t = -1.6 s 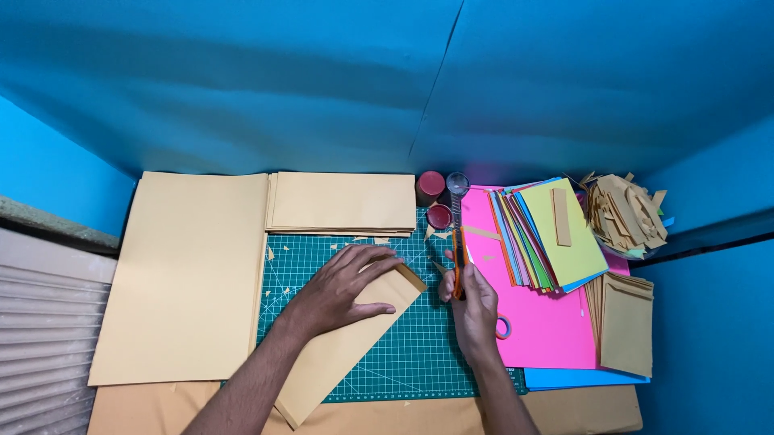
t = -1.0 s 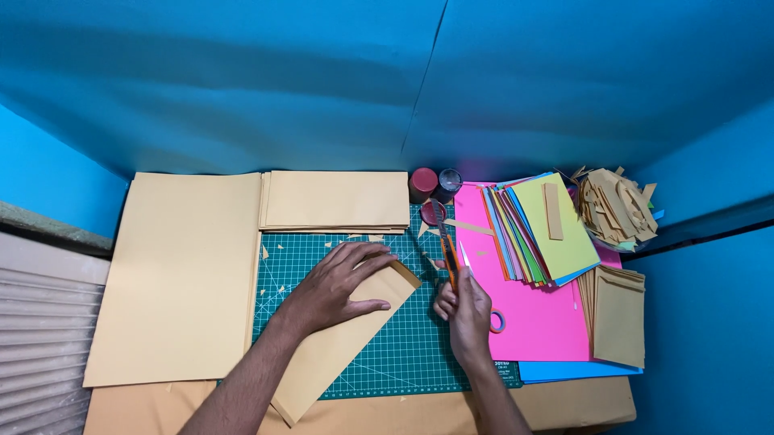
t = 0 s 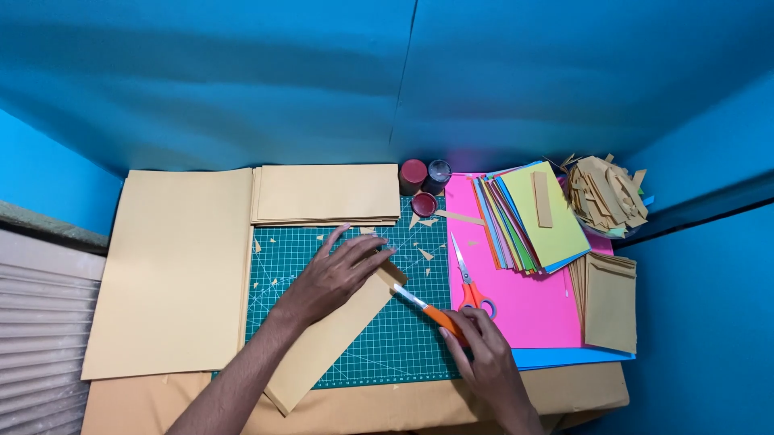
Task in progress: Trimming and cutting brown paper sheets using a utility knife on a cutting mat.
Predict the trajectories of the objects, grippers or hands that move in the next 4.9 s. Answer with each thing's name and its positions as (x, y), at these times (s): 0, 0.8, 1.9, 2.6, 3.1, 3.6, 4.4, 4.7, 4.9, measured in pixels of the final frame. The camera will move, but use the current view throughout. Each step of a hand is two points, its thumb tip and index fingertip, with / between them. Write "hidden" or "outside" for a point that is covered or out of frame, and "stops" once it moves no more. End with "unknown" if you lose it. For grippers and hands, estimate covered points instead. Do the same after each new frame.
orange utility knife: (438, 317) (436, 301) stops
left hand: (362, 270)/(392, 249) (381, 303)/(395, 276) (383, 313)/(405, 284) (380, 311)/(404, 282) (380, 309)/(394, 275) (380, 310)/(394, 273) (381, 316)/(403, 282) stops
right hand: (446, 339)/(447, 311) (445, 318)/(445, 290) (447, 322)/(436, 292) (450, 323)/(437, 293) (447, 322)/(437, 292) (448, 322)/(437, 292) (445, 315)/(440, 290) stops

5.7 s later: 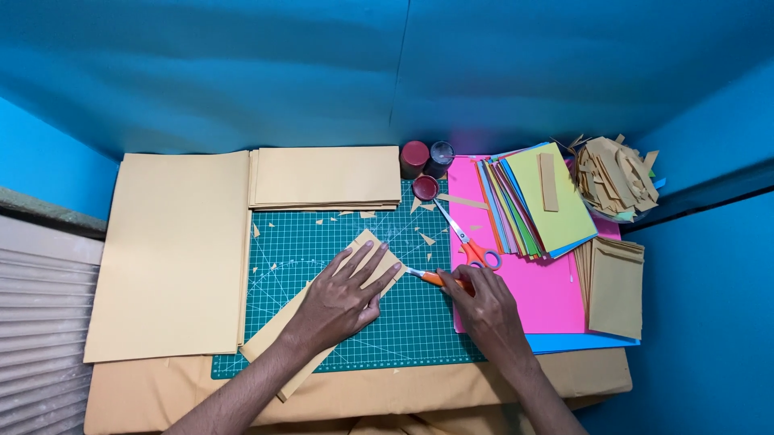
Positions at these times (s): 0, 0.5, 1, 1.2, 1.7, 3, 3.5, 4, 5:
orange utility knife: (435, 279) (435, 275) (434, 270) (434, 269) (432, 266) (429, 263) (426, 261) (423, 258) (419, 254)
right hand: (454, 294)/(440, 268) (459, 292)/(440, 263) (459, 281)/(438, 267) (459, 279)/(438, 268) (454, 275)/(434, 262) (451, 272)/(433, 260) (447, 270)/(430, 259) (442, 266)/(427, 256) (436, 265)/(420, 254)

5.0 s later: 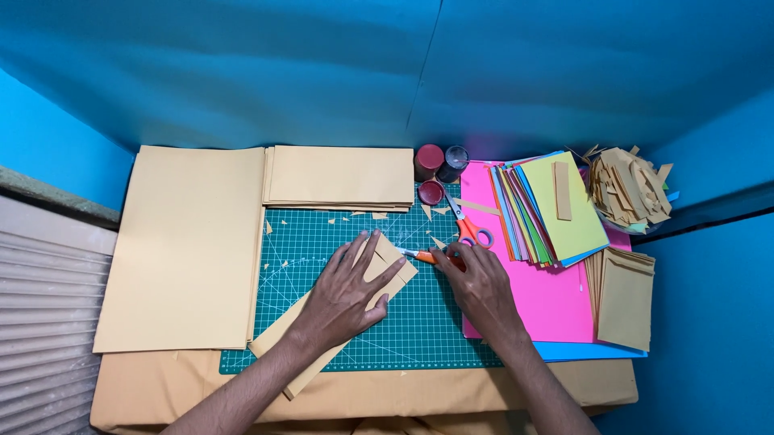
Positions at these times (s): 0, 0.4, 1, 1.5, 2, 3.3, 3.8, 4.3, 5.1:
orange utility knife: (429, 257) (428, 256) (424, 254) (420, 252) (417, 251) (413, 248) (409, 243) (469, 244) (496, 269)
left hand: (388, 294)/(409, 262) (386, 295)/(408, 263) (387, 295)/(409, 263) (388, 295)/(410, 262) (387, 296)/(408, 263) (386, 295)/(407, 263) (386, 295)/(408, 263) (386, 297)/(420, 274) (385, 290)/(361, 251)
right hand: (446, 270)/(430, 258) (445, 265)/(429, 252) (442, 264)/(426, 253) (439, 261)/(424, 251) (437, 260)/(422, 250) (430, 258)/(421, 249) (423, 253)/(415, 244) (481, 266)/(467, 254) (494, 276)/(502, 244)

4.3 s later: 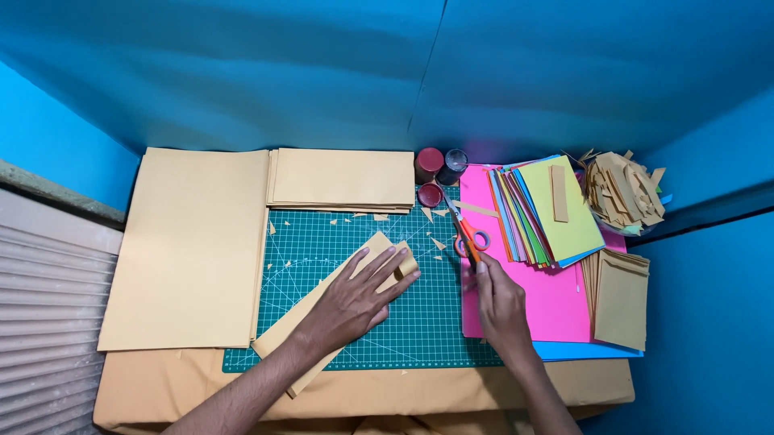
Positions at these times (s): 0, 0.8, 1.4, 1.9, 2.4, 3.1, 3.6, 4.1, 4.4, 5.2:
long brown paper envelope: (337, 312) (340, 313) (339, 316) (355, 322) (351, 303) (352, 249) (351, 267) (354, 265) stops
orange utility knife: (470, 247) (499, 272) (502, 251) (512, 274) stops
brown paper strip: hidden hidden hidden (401, 252) (485, 232) (507, 234) stops
left hand: (389, 298)/(422, 276) (388, 292)/(365, 253) (385, 289)/(353, 248) (381, 274)/(378, 255) (367, 252)/(360, 246) (312, 219)/(293, 213) (286, 274)/(254, 243) (274, 274)/(267, 250) (278, 271)/(273, 254) (288, 272)/(277, 250)
right hand: (481, 268)/(468, 257) (494, 278)/(502, 247) (500, 276)/(511, 249) (405, 282)/(421, 244) (502, 255)/(504, 244) (418, 294)/(426, 266) (434, 265)/(440, 247) (438, 260)/(442, 245) (440, 260)/(444, 245) (438, 262)/(447, 240)

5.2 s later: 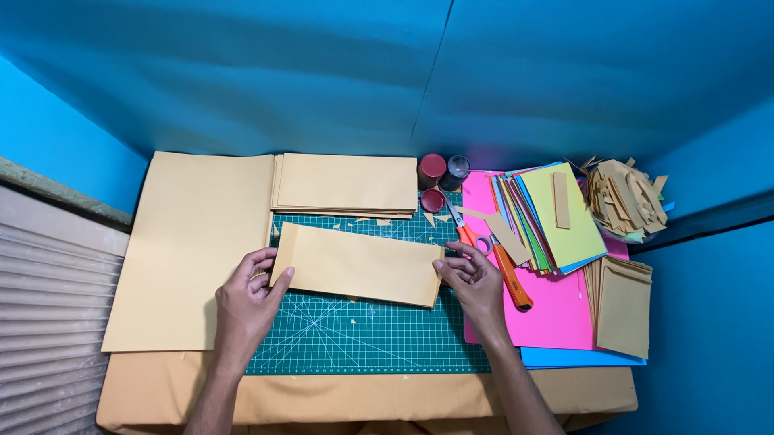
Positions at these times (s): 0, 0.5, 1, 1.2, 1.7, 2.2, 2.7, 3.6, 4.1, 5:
long brown paper envelope: (358, 265) (352, 254) (341, 216) (336, 208) (331, 193) (318, 180) (309, 177) (317, 179) (316, 178) (363, 183)
orange-handled scissors: (464, 232) (464, 232) (464, 232) (464, 232) (464, 231) (441, 262) (419, 287) (411, 282) (411, 282) (443, 244)
left hand: (290, 274)/(279, 253) (297, 253)/(272, 234) (403, 287)/(390, 275) (392, 279)/(377, 271) (380, 265)/(363, 264) (379, 260)/(366, 239) (382, 257)/(362, 234) (384, 261)/(369, 240) (384, 261)/(368, 239) (377, 268)/(322, 198)
right hand: (439, 266)/(448, 244) (436, 263)/(444, 245) (414, 269)/(422, 257) (439, 259)/(448, 250) (473, 250)/(476, 235) (448, 288)/(441, 264) (410, 307)/(402, 297) (401, 304)/(395, 293) (401, 305)/(395, 295) (414, 262)/(427, 248)

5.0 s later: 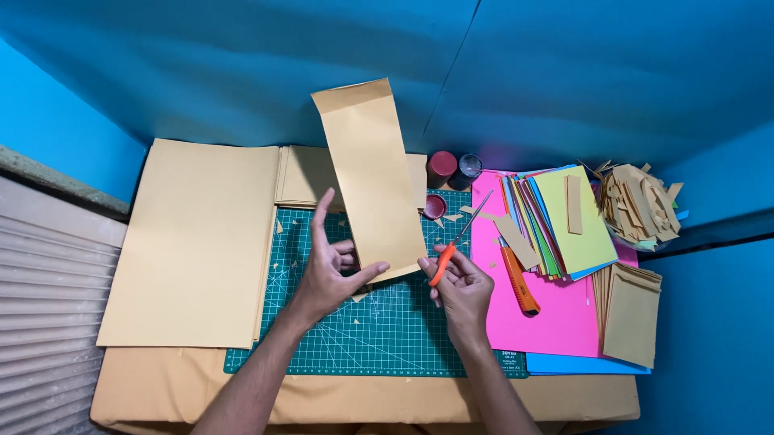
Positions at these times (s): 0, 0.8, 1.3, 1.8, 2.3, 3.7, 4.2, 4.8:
long brown paper envelope: (373, 181) (372, 183) (377, 190) (381, 198) (384, 203) (380, 216) (387, 247) (367, 282)
orange-handled scissors: (452, 247) (451, 321) (426, 340) (419, 331) (419, 331) (486, 287) (479, 273) (472, 284)
left hand: (385, 270)/(330, 196) (378, 294)/(390, 259) (376, 302)/(390, 266) (374, 308)/(391, 272) (375, 310)/(392, 274) (379, 285)/(388, 276) (374, 311)/(378, 267) (331, 312)/(343, 287)
right hand: (422, 263)/(435, 250) (445, 350)/(438, 335) (431, 375)/(419, 361) (424, 364)/(411, 350) (425, 366)/(410, 348) (484, 318)/(488, 287) (476, 296)/(488, 273) (480, 292)/(490, 275)

